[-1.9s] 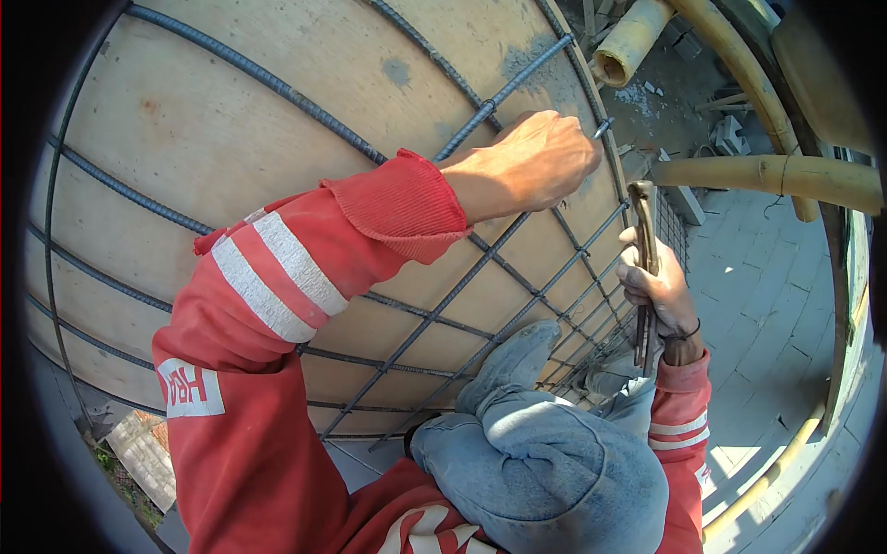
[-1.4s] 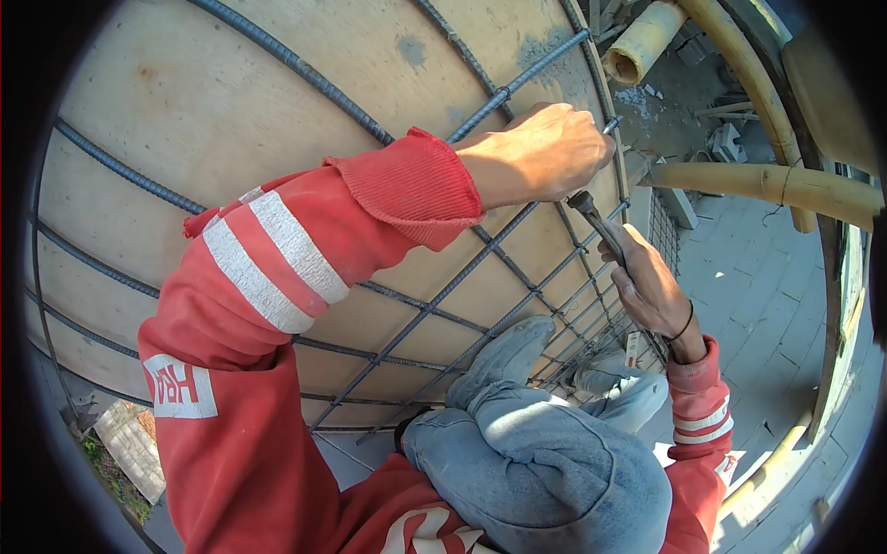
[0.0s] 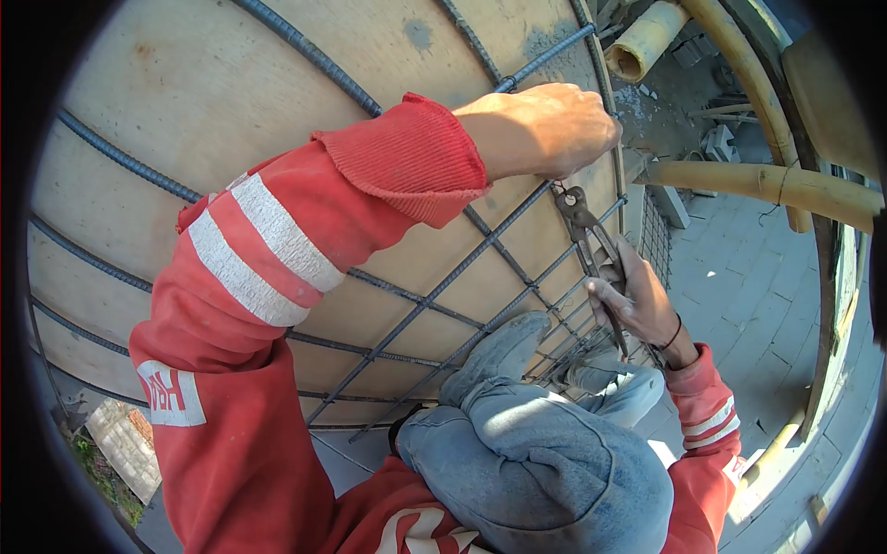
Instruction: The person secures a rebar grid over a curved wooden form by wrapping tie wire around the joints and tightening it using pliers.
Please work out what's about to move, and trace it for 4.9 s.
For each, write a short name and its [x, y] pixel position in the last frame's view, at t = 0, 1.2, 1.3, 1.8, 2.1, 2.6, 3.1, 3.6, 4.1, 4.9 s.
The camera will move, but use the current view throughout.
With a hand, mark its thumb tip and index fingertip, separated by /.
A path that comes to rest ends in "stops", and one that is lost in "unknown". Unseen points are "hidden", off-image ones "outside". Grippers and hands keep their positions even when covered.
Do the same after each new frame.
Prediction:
metal pincer pliers: [596, 256] [603, 237] [601, 235] [590, 235] [585, 246] [596, 237] [620, 192] [600, 255] [607, 226] [591, 246]
left hand: [566, 149]/[573, 144] [559, 145]/[561, 138] [560, 145]/[561, 140] [556, 147]/[560, 140] [554, 145]/[556, 137] [555, 146]/[557, 142] [548, 149]/[554, 143] [542, 150]/[549, 146] stops
right hand: [591, 282]/[597, 259] [626, 285]/[627, 235] [631, 277]/[631, 228] [619, 278]/[610, 246] [586, 287]/[597, 253] [609, 286]/[626, 237] [670, 209]/[648, 168] [613, 313]/[606, 283] [641, 261]/[636, 244] [592, 300]/[608, 269]

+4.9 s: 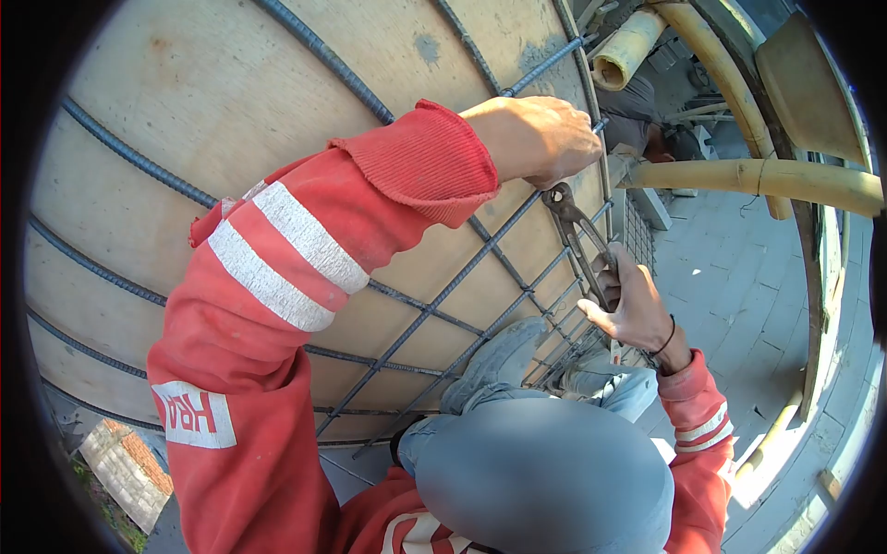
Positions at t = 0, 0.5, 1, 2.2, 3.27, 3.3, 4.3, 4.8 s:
metal pincer pliers: [585, 247] [605, 255] [594, 240] [601, 227] [610, 249] [608, 250] [629, 300] [613, 321]
left hand: [535, 161]/[543, 156] [598, 259]/[605, 236] [601, 266]/[604, 257] [626, 244]/[623, 235] [642, 247]/[631, 197] [654, 237]/[638, 184] [663, 65]/[669, 48] [443, 169]/[412, 170]
right hand: [589, 298]/[602, 267] [596, 312]/[603, 274] [602, 286]/[618, 268] [640, 268]/[644, 249] [616, 279]/[585, 285] [615, 279]/[583, 285] [607, 312]/[606, 299] [602, 323]/[593, 318]

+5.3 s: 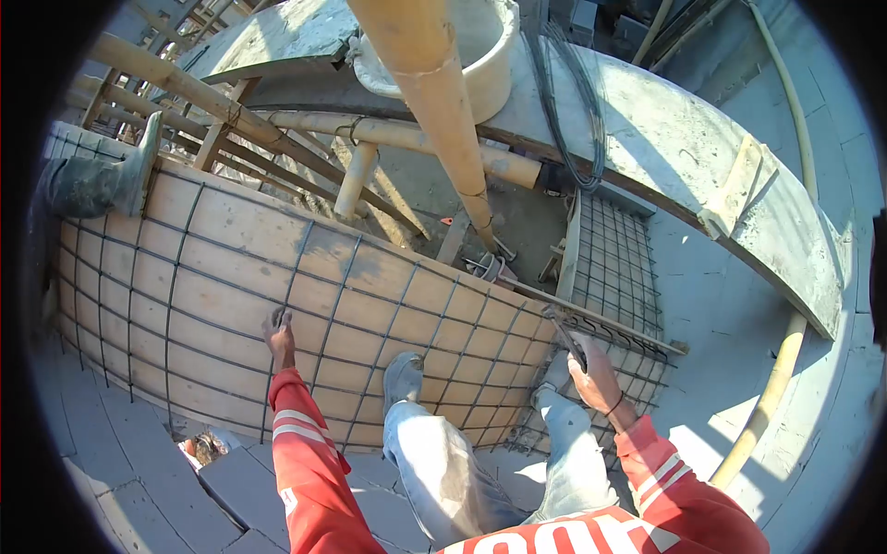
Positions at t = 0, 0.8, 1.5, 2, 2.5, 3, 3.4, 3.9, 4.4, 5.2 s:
metal pincer pliers: [572, 346] [673, 158] stops
bundle of tie wire: [579, 118] [579, 118] [562, 109] [679, 518] outside outside [518, 527] [528, 514] [512, 524] [477, 500]
left hand: [287, 309]/[278, 303] outside outside [527, 516]/[533, 499] [458, 500]/[473, 495] [474, 500]/[491, 480] [518, 462]/[528, 452] [520, 462]/[527, 450] [515, 444]/[522, 448] [469, 448]/[481, 448]
right hand: [574, 356]/[574, 332] [608, 191]/[605, 165] [574, 166]/[580, 147] [729, 451]/[714, 418] [511, 538]/[489, 523] [502, 522]/[506, 514] [534, 492]/[549, 486] [538, 488]/[550, 474] [511, 496]/[520, 493] [854, 402]/[826, 420]

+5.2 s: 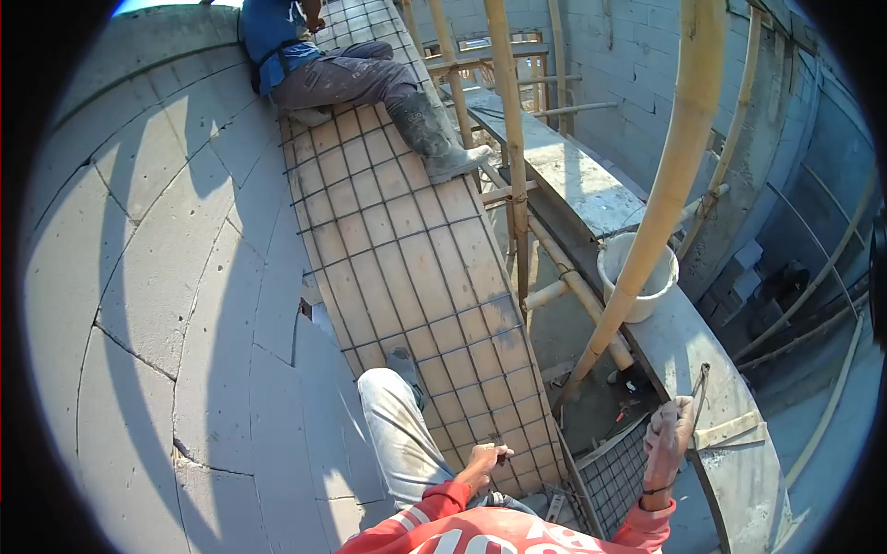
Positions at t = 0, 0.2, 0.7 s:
bundle of tie wire: [502, 454] [517, 441] [589, 421]
left hand: [506, 442]/[510, 448] [517, 442]/[521, 440] [520, 450]/[536, 448]
right hand: [673, 396]/[668, 409] [582, 441]/[578, 453] [560, 441]/[560, 427]

